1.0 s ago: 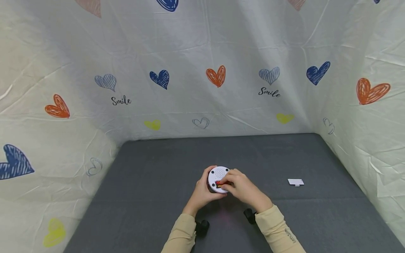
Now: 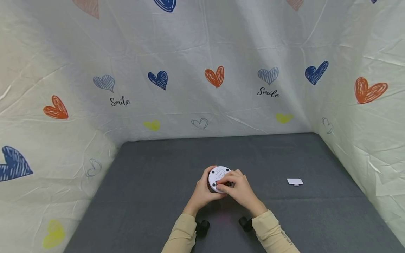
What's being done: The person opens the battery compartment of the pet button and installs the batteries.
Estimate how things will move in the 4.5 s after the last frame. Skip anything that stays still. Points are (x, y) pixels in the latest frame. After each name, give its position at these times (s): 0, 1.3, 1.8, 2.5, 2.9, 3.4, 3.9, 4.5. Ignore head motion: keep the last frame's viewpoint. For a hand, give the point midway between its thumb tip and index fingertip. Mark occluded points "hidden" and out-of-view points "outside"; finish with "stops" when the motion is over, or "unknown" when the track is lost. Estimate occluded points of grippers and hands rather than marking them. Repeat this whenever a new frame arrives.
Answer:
right hand: (205, 185) (213, 185) (214, 186) (214, 187) (214, 187) (227, 180) (258, 177) (274, 178)

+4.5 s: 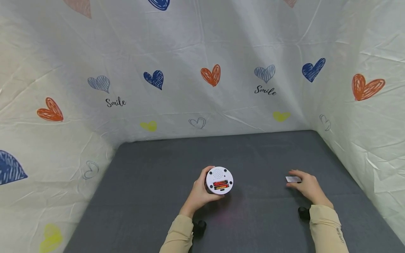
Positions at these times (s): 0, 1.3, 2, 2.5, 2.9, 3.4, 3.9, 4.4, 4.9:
white battery cover: (294, 179) (292, 179) (252, 170) (228, 175) (220, 180) stops
right hand: (273, 177) (276, 178) (242, 171) (216, 177) (212, 181) stops

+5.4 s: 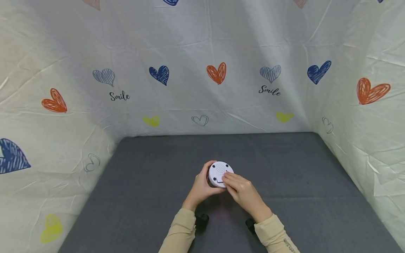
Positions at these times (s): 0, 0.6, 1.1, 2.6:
right hand: (211, 181) (213, 180) (214, 183) (231, 177)

